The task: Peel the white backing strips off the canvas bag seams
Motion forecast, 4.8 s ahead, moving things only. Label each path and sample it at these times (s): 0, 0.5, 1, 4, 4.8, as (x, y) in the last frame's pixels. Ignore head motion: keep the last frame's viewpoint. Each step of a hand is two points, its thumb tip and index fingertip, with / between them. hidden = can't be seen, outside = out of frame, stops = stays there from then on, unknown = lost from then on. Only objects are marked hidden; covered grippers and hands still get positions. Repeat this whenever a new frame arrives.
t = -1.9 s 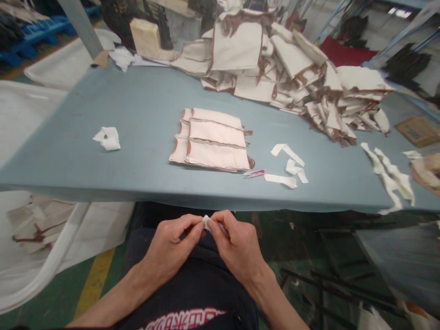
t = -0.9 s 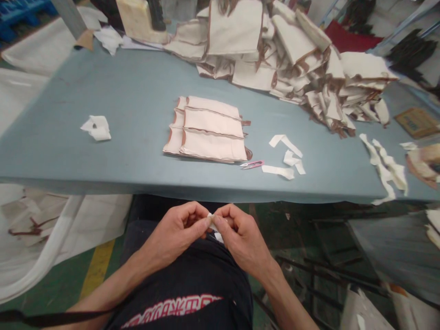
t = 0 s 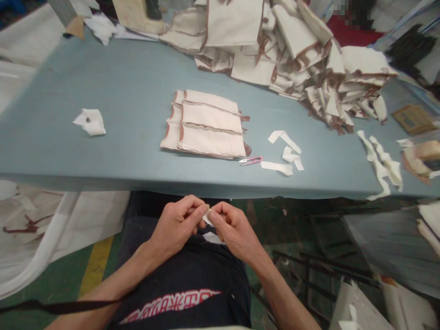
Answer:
white fabric strip: (209, 225) (204, 220) (209, 219) (253, 210) (135, 289)
cream canvas bag with brown trim: (212, 141) (212, 141) (212, 141) (153, 183) (202, 204)
left hand: (207, 207)/(204, 216) (207, 202)/(194, 221) (183, 189)/(184, 207) (108, 187)/(143, 167) (172, 223)/(188, 224)
right hand: (208, 210)/(211, 223) (205, 209)/(209, 221) (211, 207)/(214, 221) (270, 184)/(251, 199) (137, 291)/(144, 301)

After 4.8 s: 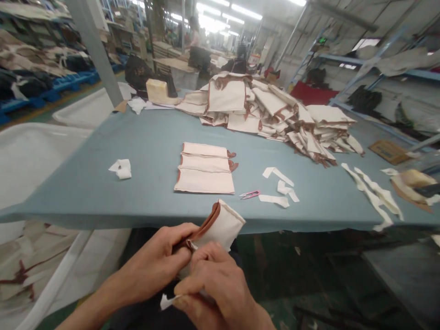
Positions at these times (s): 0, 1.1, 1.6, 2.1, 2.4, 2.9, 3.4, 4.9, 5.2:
white fabric strip: (172, 297) (249, 260) (251, 249) (263, 247) (267, 245) (243, 235) (245, 230) (224, 236) (211, 249)
cream canvas bag with brown trim: (212, 237) (194, 256) (188, 264) (186, 267) (185, 268) (210, 261) (212, 253) (209, 255) (196, 257)
left hand: (189, 252)/(202, 254) (188, 254)/(219, 232) (176, 257)/(204, 247) unknown
right hand: (175, 296)/(177, 310) (254, 235)/(249, 259) (259, 218)/(256, 224) (272, 217)/(267, 219) (280, 214)/(279, 224) (246, 236)/(243, 241) (248, 229)/(246, 233) (226, 238)/(221, 239) (219, 247)/(215, 254)

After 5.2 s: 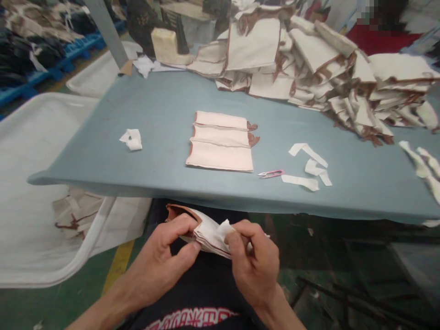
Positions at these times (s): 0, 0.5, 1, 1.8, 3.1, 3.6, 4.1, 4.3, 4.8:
white fabric strip: (224, 230) (222, 218) (222, 213) (220, 212) (222, 216) (220, 214) (218, 216) (227, 213) (222, 219)
cream canvas bag with brown trim: (208, 234) (202, 225) (204, 223) (206, 229) (208, 231) (210, 233) (209, 236) (208, 233) (209, 238)
left hand: (197, 241)/(205, 249) (202, 237)/(209, 244) (207, 231)/(212, 241) (208, 231)/(217, 238) (212, 231)/(216, 237) (214, 230)/(217, 239) (209, 233)/(215, 241) (210, 236)/(217, 245) (212, 237)/(211, 254)
right hand: (233, 230)/(229, 236) (206, 237)/(214, 220) (208, 232)/(213, 213) (215, 226)/(214, 213) (211, 234)/(214, 213) (214, 230)/(214, 214) (216, 231)/(213, 214) (214, 232)/(218, 210) (209, 242)/(213, 216)

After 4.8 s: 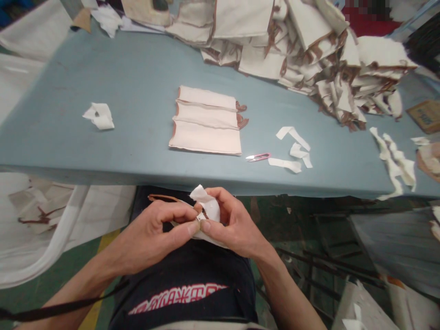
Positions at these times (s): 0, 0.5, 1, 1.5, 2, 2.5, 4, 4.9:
white fabric strip: (208, 203) (206, 203) (212, 199) (214, 201) (206, 208) (206, 208) (210, 209) (214, 213)
left hand: (198, 222)/(197, 238) (197, 220)/(194, 239) (196, 218)/(203, 229) (187, 212)/(193, 225) (186, 226)/(190, 229) (190, 224)/(193, 225) (192, 213)/(196, 215) (198, 216)/(200, 221)
right hand: (194, 227)/(198, 201) (192, 228)/(197, 202) (199, 220)/(203, 197) (202, 223)/(206, 201) (191, 232)/(194, 206) (191, 229)/(195, 203) (205, 212)/(198, 202) (208, 213)/(207, 209)

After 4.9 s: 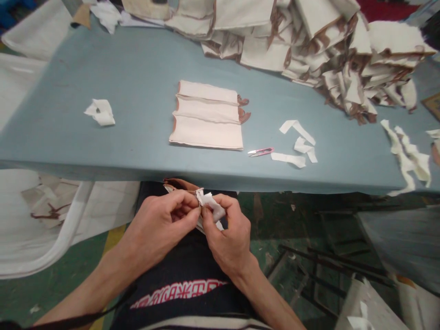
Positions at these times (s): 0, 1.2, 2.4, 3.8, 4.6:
white fabric strip: (214, 207) (225, 207) (224, 203) (226, 200) (230, 207)
cream canvas bag with brown trim: (195, 208) (202, 204) (202, 207) (205, 209) (210, 213)
left hand: (198, 210)/(200, 215) (208, 212)/(209, 223) (202, 207)/(199, 219) (210, 210)/(202, 220) (211, 211)/(210, 224)
right hand: (208, 207)/(207, 203) (218, 206)/(214, 202) (214, 205)/(217, 201) (210, 204)/(217, 203) (227, 209)/(222, 209)

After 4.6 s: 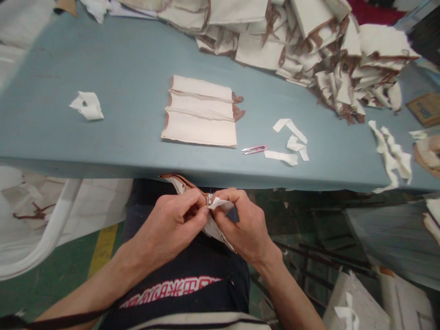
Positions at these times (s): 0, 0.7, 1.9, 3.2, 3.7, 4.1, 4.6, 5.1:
white fabric strip: (221, 204) (222, 201) (226, 210) (217, 221) (212, 221) (208, 228) (205, 219) (208, 220)
cream canvas bag with brown trim: (201, 210) (200, 213) (196, 217) (188, 214) (183, 218) (176, 223) (182, 214) (177, 223)
left hand: (202, 208)/(201, 222) (205, 209)/(197, 215) (203, 217)/(206, 225) (193, 220)/(195, 232) (190, 216)/(192, 227) (180, 213)/(174, 232) (181, 211)/(180, 225) (184, 206)/(181, 228)
right hand: (218, 206)/(213, 206) (208, 203)/(216, 202) (209, 218)/(217, 211) (202, 219)/(211, 218) (196, 217)/(204, 217) (190, 227)/(199, 224) (192, 222)/(200, 217) (196, 223)/(201, 220)

